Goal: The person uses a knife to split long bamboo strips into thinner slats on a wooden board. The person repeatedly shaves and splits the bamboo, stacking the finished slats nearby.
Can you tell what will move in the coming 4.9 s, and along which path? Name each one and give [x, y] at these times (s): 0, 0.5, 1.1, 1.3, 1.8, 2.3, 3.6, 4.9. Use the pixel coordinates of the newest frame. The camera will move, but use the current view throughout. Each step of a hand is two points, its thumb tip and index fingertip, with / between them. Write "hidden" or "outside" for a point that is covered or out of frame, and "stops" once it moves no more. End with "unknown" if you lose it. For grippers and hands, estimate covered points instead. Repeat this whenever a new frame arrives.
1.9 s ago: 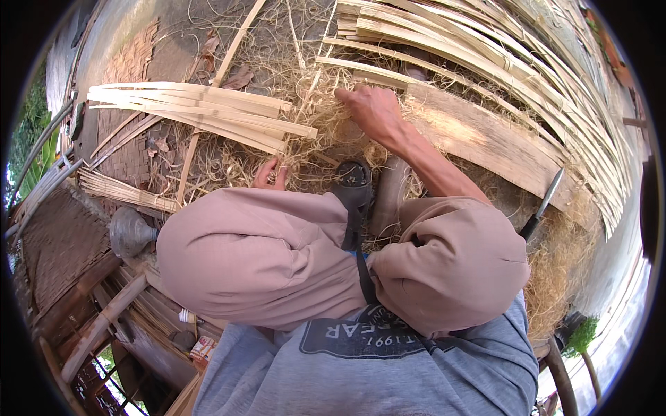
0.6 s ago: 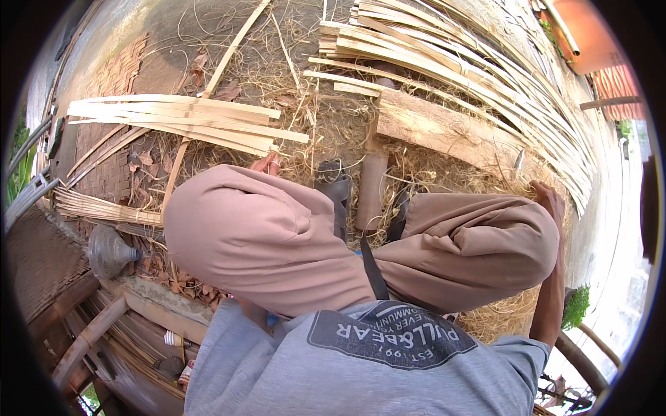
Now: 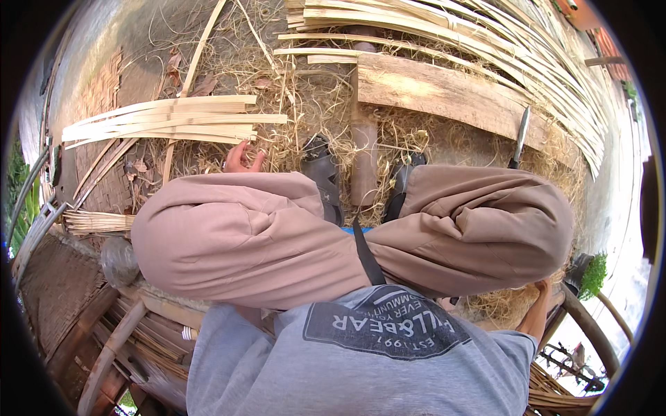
black-handled knife: [520, 138] [520, 138] [523, 135] [523, 138] [518, 154] [498, 119] [490, 127] [500, 169]
wooden board: [458, 96] [458, 96] [458, 96] [458, 96] [458, 96] [458, 96] [458, 96] [459, 156]
long bamboo strip: [427, 50] [427, 50] [427, 50] [427, 50] [427, 50] [427, 50] [469, 46] [492, 146]
left hand: [260, 156]/[246, 140] [326, 164]/[330, 144] [196, 54]/[187, 53] [268, 69]/[238, 53] [291, 106]/[291, 84] [301, 58]/[287, 62] [367, 39]/[365, 24] [380, 164]/[361, 149]
right hand: [555, 217]/[560, 217] [553, 214]/[558, 217] [505, 148]/[519, 148] [504, 162]/[520, 158] [515, 158]/[523, 157] [483, 140]/[478, 143] [473, 144]/[468, 146] [480, 173]/[469, 172]

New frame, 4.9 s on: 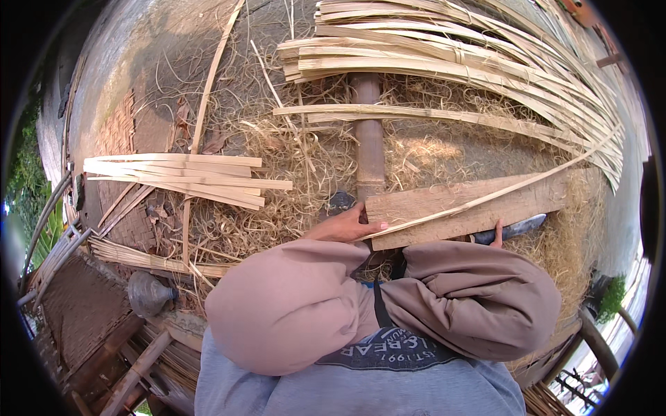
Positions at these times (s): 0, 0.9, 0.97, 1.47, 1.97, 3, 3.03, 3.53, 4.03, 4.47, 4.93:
black-handled knife: [508, 230] [488, 191] [489, 185] [488, 186] [499, 191] [507, 161] [509, 161] [483, 161] [453, 173] [547, 196] [428, 176]
wooden board: [468, 209] [466, 152] [471, 140] [471, 150] [483, 154] stops
long bamboo strip: [505, 191] [496, 139] [498, 134] [500, 142] [513, 141] [514, 154] [511, 154] [505, 149] [492, 154] [478, 155] [491, 147]
left hand: [386, 227]/[371, 204] [354, 151]/[334, 146] [356, 141]/[336, 141] [343, 166]/[327, 173] [367, 156]/[350, 159] [342, 176]/[330, 181] [353, 182]/[340, 192] [339, 185]/[325, 199] [285, 205]/[278, 215] [253, 214]/[250, 217] [323, 187]/[325, 178]
right hand: [495, 216]/[484, 212] [480, 174]/[470, 168] [480, 168]/[470, 163] [479, 167]/[470, 163] [492, 176]/[483, 177] [500, 183]/[500, 194] [503, 183]/[501, 194] [474, 191]/[478, 203] [480, 192]/[486, 204] [535, 189]/[528, 203] [438, 209]/[450, 213]

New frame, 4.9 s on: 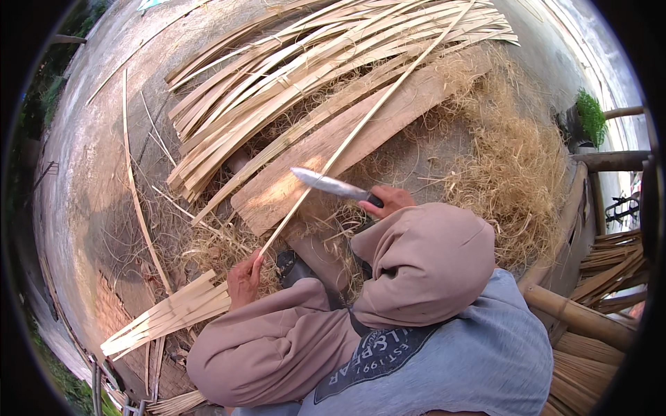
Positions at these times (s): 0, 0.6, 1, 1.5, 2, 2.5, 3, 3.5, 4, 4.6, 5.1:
black-handled knife: [336, 187] [349, 166] [342, 176] [407, 110] [345, 157] [332, 179] [366, 138] [413, 118] [405, 126] [475, 119] [384, 130]
long bamboo strip: [364, 123] [365, 118] [354, 130] [355, 128] [365, 117] [354, 138] [343, 155] [363, 135] [369, 133] [362, 144] [356, 143]
left hand: [263, 256]/[261, 249] [255, 260]/[254, 254] [237, 294]/[237, 287] [253, 267]/[248, 257] [283, 237]/[276, 248] [259, 278]/[253, 286] [222, 323]/[221, 321] [259, 262]/[253, 249] [262, 261]/[261, 248] [234, 293]/[233, 282] [255, 280]/[249, 271]
right hand: [362, 206]/[378, 199] [374, 185]/[390, 181] [375, 179]/[393, 178] [411, 125]/[420, 138] [365, 178]/[382, 179] [367, 179]/[386, 176] [391, 151]/[408, 148] [416, 126]/[424, 145] [405, 153]/[417, 163] [469, 117]/[467, 136] [393, 161]/[409, 169]

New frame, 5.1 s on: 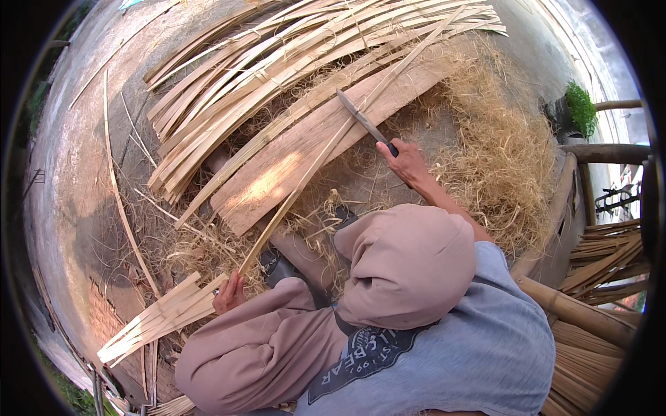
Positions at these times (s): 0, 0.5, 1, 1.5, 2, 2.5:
black-handled knife: [366, 123] [426, 104] [397, 131] [383, 147] [368, 151] [347, 159]
long bamboo strip: [338, 136] [337, 144] [326, 146] [322, 151] [316, 155] [343, 125]
left hand: [240, 281]/[234, 271] [231, 295]/[226, 282] [214, 312]/[208, 300] [213, 307]/[208, 294] [217, 293]/[212, 279] [253, 246]/[247, 237]
right hand: [376, 155]/[394, 162] [423, 114]/[432, 129] [396, 137]/[397, 153] [383, 156]/[382, 174] [362, 174]/[370, 187] [352, 186]/[360, 196]

